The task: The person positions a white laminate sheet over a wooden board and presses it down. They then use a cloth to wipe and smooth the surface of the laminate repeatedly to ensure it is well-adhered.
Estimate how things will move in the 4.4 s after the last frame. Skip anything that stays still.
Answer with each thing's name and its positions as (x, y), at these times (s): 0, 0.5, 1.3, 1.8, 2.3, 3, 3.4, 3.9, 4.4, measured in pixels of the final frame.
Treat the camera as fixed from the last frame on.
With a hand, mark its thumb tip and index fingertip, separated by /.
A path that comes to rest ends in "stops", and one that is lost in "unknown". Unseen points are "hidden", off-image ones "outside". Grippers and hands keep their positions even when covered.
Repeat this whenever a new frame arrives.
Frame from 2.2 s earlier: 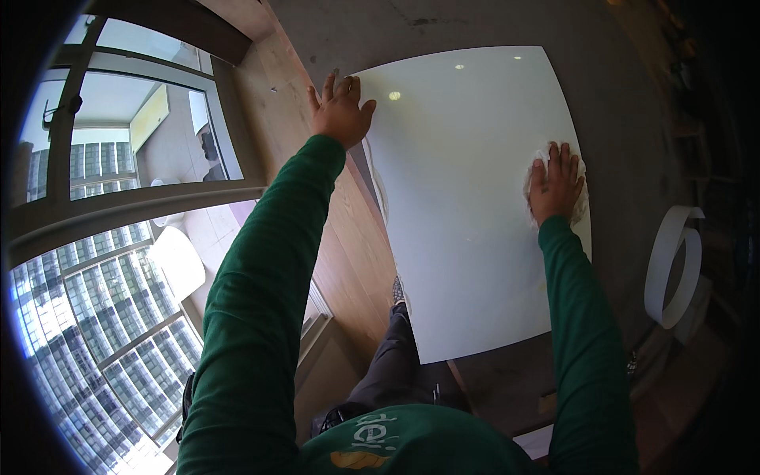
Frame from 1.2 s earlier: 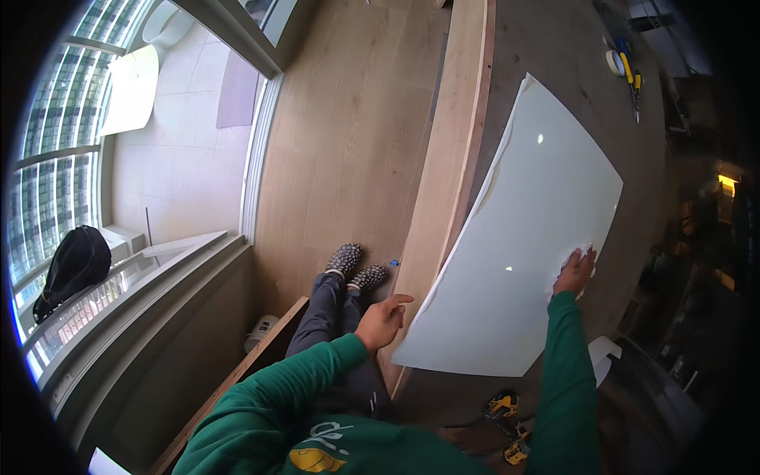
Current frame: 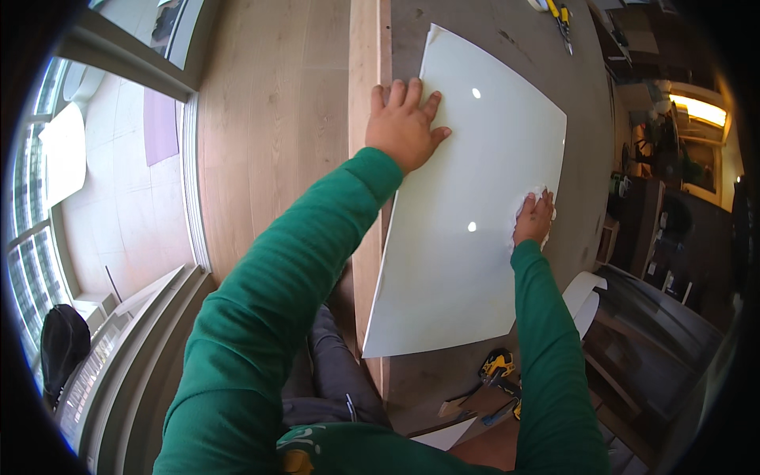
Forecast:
white wiping cloth: (534, 218) (529, 220) (463, 249) (462, 324) (391, 323) (433, 316) (485, 317) (487, 323) (516, 218)
left hand: (445, 128)/(436, 91) (435, 125)/(425, 92) (478, 153)/(482, 113) (465, 148)/(474, 111) (466, 179)/(484, 162) (470, 179)/(496, 161) stops
right hand: (531, 196)/(545, 188) (524, 194)/(540, 187) (442, 226)/(466, 205) (451, 302)/(474, 293) (399, 294)/(424, 294) (438, 290)/(460, 289) (489, 297)/(500, 302) (499, 292)/(507, 301) (516, 195)/(530, 195)

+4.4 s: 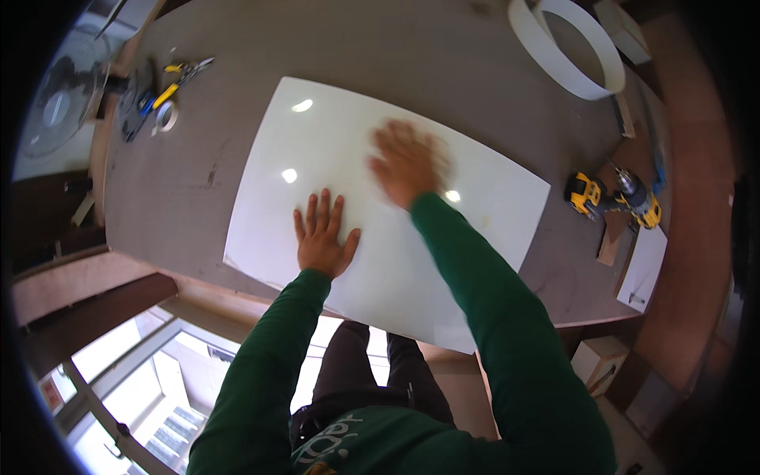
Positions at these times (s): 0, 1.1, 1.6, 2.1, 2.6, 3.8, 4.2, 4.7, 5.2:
white wiping cloth: (410, 159) (331, 91) (390, 221) (316, 100) (264, 188) (269, 231) (309, 121) (494, 174) (476, 322)
left hand: (358, 230)/(342, 196) (372, 238)/(350, 205) (347, 232)/(323, 198) (359, 236)/(342, 207) (374, 231)/(366, 204) (367, 235)/(355, 205) (368, 234)/(351, 201) (352, 224)/(333, 192) (348, 218)/(329, 187)
right hand: (380, 162)/(384, 133) (303, 94)/(304, 74) (366, 227)/(357, 198) (290, 109)/(292, 85) (255, 202)/(245, 178) (252, 246)/(239, 223) (282, 131)/(282, 107) (468, 164)/(481, 138) (457, 312)/(480, 292)

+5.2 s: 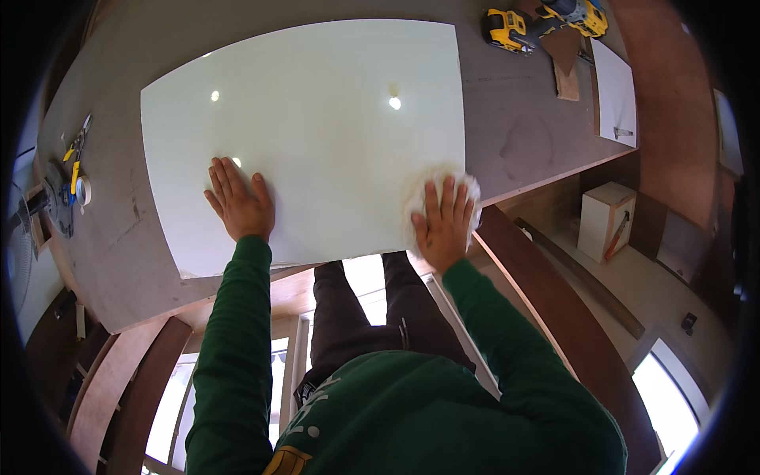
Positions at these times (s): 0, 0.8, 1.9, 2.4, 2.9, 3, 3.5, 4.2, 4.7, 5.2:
white wiping cloth: (442, 211) (416, 105) (228, 67) (348, 185) (428, 58) (426, 48) (422, 221) (382, 52) stops
left hand: (255, 174)/(222, 158) (257, 175)/(224, 157) (271, 177)/(245, 159) (256, 175)/(232, 158) (261, 177)/(229, 162) (259, 177)/(228, 161) (257, 176)/(225, 159) (269, 179)/(234, 164) (275, 175)/(238, 162) unknown
right hand: (416, 209)/(430, 177) (380, 102)/(393, 70) (202, 84)/(198, 61) (322, 203)/(306, 174) (396, 53)/(402, 27) (393, 40)/(401, 17) (387, 233)/(388, 200) (345, 50)/(354, 23) (349, 52)/(358, 26) unknown

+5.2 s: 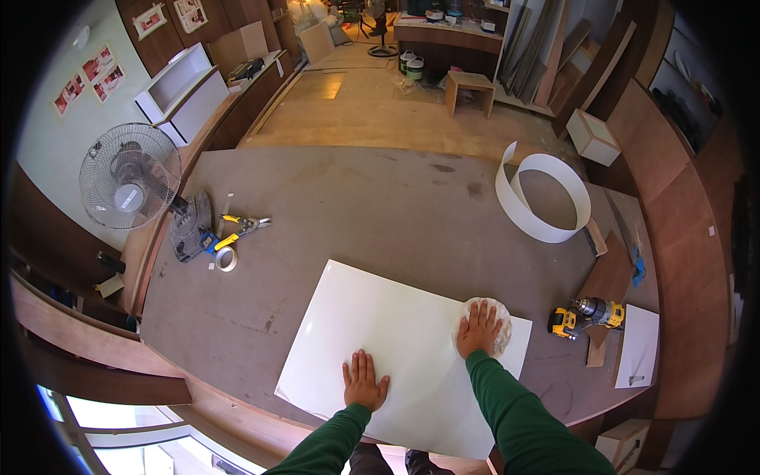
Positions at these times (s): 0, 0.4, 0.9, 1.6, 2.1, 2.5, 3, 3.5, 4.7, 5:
white wiping cloth: (483, 326) (482, 326) (485, 323) (434, 367) (371, 338) (366, 340) stops

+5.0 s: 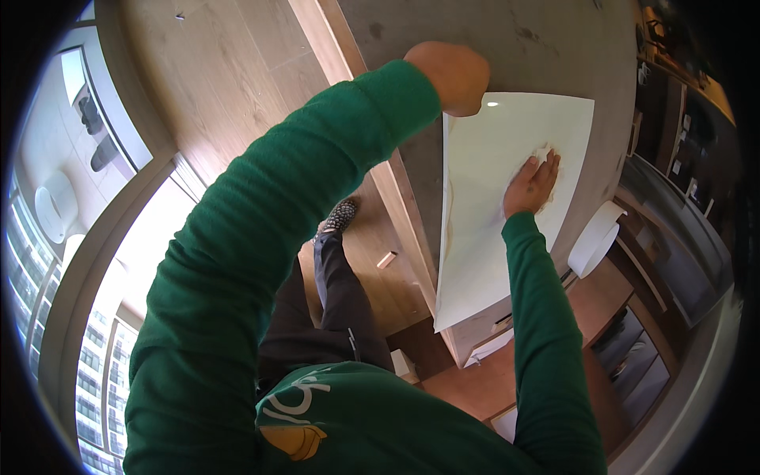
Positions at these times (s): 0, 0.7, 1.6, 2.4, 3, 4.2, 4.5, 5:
white wiping cloth: (536, 175) (521, 187) (533, 153) (414, 180) (480, 157) (509, 170) (550, 130) (557, 138)
left hand: (462, 98)/(453, 93) (442, 105)/(427, 96) (379, 172)/(367, 170) (399, 234)/(398, 218) (400, 231)/(395, 219) (464, 186)/(471, 144) (460, 183)/(468, 141) unknown
right hand: (534, 159)/(550, 150) (541, 172)/(543, 158) (509, 135)/(518, 114) (388, 210)/(374, 185) (457, 171)/(457, 139) (497, 140)/(513, 119) (554, 101)/(562, 91) (537, 133)/(551, 124)

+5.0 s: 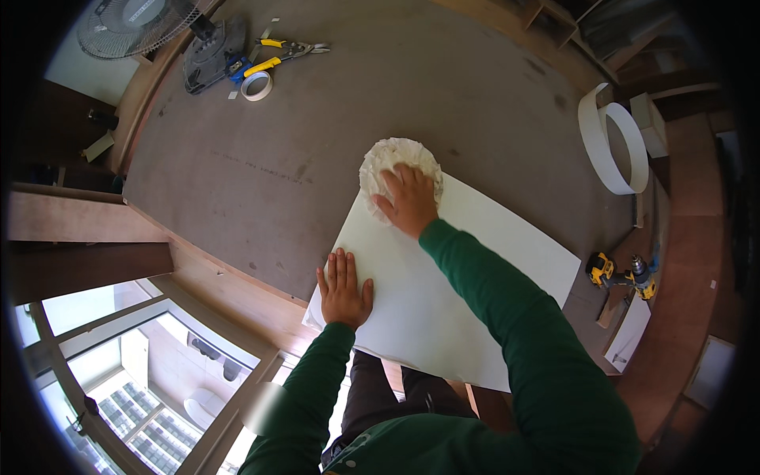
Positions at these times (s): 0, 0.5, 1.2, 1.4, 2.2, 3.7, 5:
white wiping cloth: (400, 176) (404, 145) (385, 164) (388, 142) (556, 271) (492, 366) (529, 331)
right hand: (378, 198)/(382, 178) (381, 141)/(388, 132) (363, 162)/(366, 153) (370, 140)/(372, 129) (553, 254)/(559, 251) (487, 357)/(497, 352) (521, 323)/(529, 313)

